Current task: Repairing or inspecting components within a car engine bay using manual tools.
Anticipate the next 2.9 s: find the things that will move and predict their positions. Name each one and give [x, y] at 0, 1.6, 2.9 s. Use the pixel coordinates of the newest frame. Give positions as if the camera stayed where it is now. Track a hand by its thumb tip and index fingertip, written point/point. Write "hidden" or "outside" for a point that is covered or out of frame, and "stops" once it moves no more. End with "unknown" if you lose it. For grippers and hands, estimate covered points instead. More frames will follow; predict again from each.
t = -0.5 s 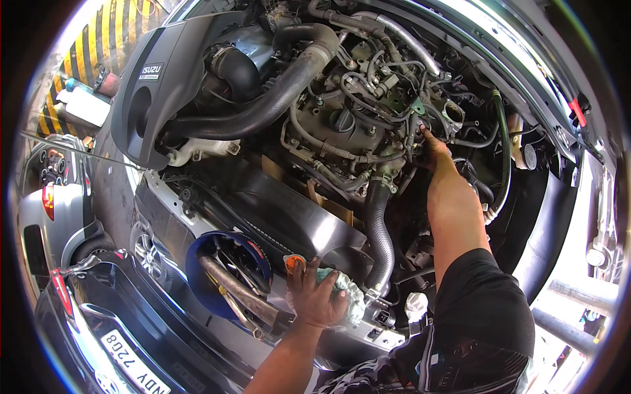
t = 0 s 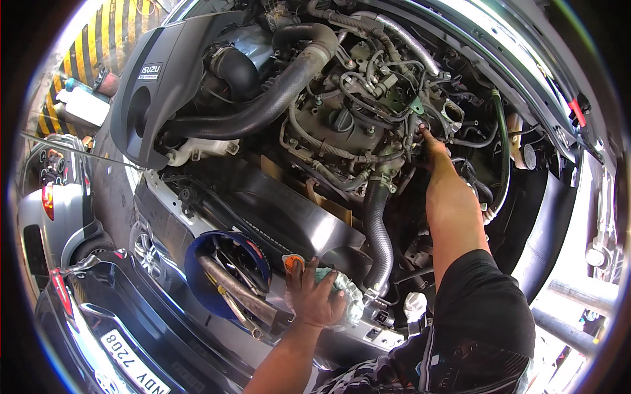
left hand: [343, 289]/[334, 272] [340, 289]/[327, 270] [320, 278]/[305, 258]
right hand: [421, 121]/[421, 136] [413, 158]/[420, 138] [509, 253]/[511, 238]

